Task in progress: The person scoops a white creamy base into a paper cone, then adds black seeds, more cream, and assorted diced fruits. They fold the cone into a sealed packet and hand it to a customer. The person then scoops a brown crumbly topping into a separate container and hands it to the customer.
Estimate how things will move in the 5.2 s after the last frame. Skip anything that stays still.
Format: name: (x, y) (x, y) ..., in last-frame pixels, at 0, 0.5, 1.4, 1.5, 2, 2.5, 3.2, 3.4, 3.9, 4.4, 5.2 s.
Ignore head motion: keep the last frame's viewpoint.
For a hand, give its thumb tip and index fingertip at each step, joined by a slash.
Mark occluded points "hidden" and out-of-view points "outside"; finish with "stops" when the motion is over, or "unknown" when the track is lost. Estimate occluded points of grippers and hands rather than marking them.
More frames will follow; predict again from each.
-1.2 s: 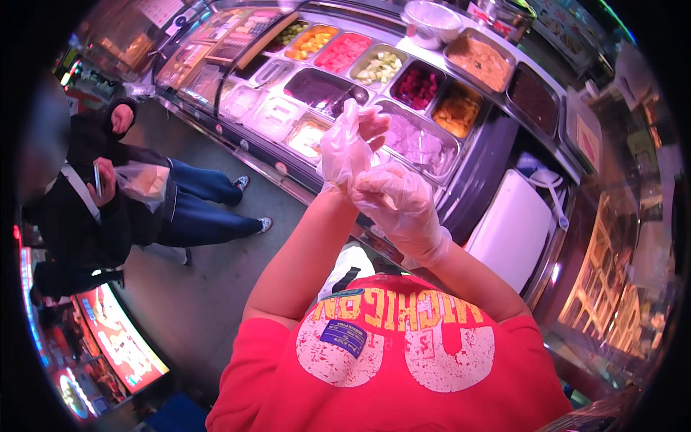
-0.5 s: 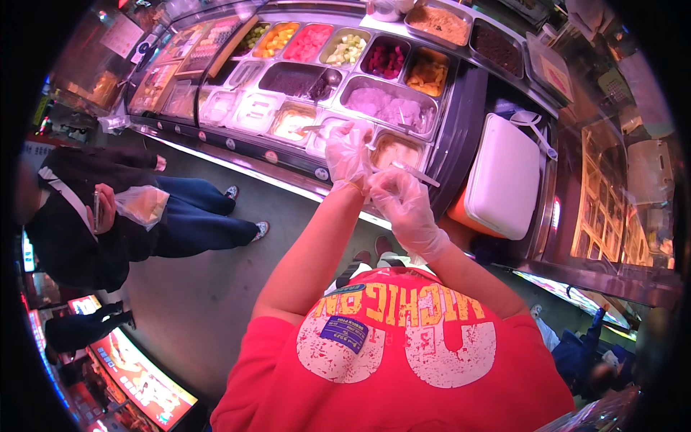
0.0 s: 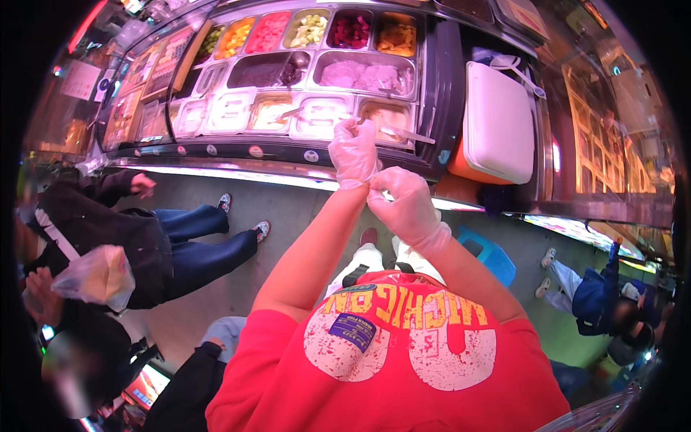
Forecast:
thin rubber band: (366, 188) (432, 200) (526, 222) (526, 225) (477, 168) (489, 182) (554, 232) (568, 245) (564, 219) hidden hidden
left hand: (368, 121)/(357, 122) (443, 168)/(438, 181) (516, 226)/(519, 218) (514, 232)/(516, 223) (474, 167)/(471, 152) (480, 187)/(480, 167) (549, 253)/(541, 260) (567, 222)/(554, 236) (564, 218)/(559, 215) (524, 236)/(518, 239) (467, 210)/(461, 223)
right hand: (372, 191)/(375, 185) (476, 155)/(449, 142) (564, 158)/(539, 141) (562, 159)/(538, 143) (484, 172)/(483, 150) (518, 200)/(509, 185) (565, 262)/(552, 234) (572, 270)/(568, 249) (573, 233)/(573, 222) (552, 255)/(533, 234) (535, 216)/(512, 191)

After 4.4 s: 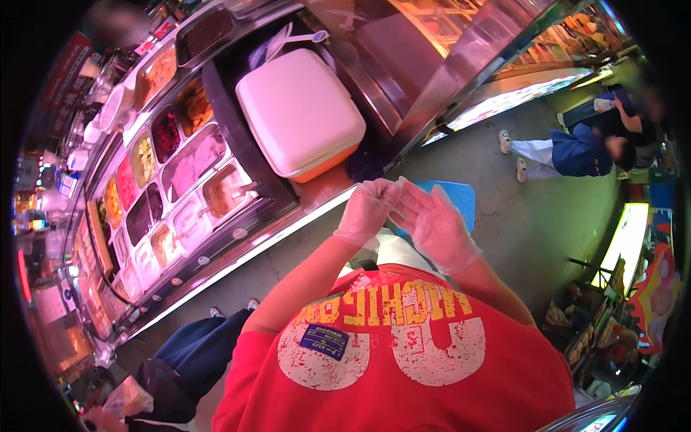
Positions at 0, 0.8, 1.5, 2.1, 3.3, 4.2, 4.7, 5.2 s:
translucent disposable glove: hidden (356, 227) (306, 251) (259, 266) (235, 307) (200, 311) (181, 313) (202, 202)
translucent disposable glove: hidden hidden hidden hidden (217, 360) (216, 371) (204, 374) (212, 236)
left hand: (397, 188)/(399, 192) (312, 221)/(318, 234) (249, 240)/(260, 244) (224, 287)/(232, 277) (193, 362)/(188, 330) (187, 366)/(188, 333) (196, 391)/(185, 358) (256, 355)/(251, 332)
right hand: (442, 183)/(403, 179) (354, 185)/(307, 188) (271, 238)/(266, 260) (265, 237)/(248, 236) (206, 312)/(211, 312) (193, 331)/(187, 328) (163, 323)/(160, 315) (185, 164)/(188, 165)

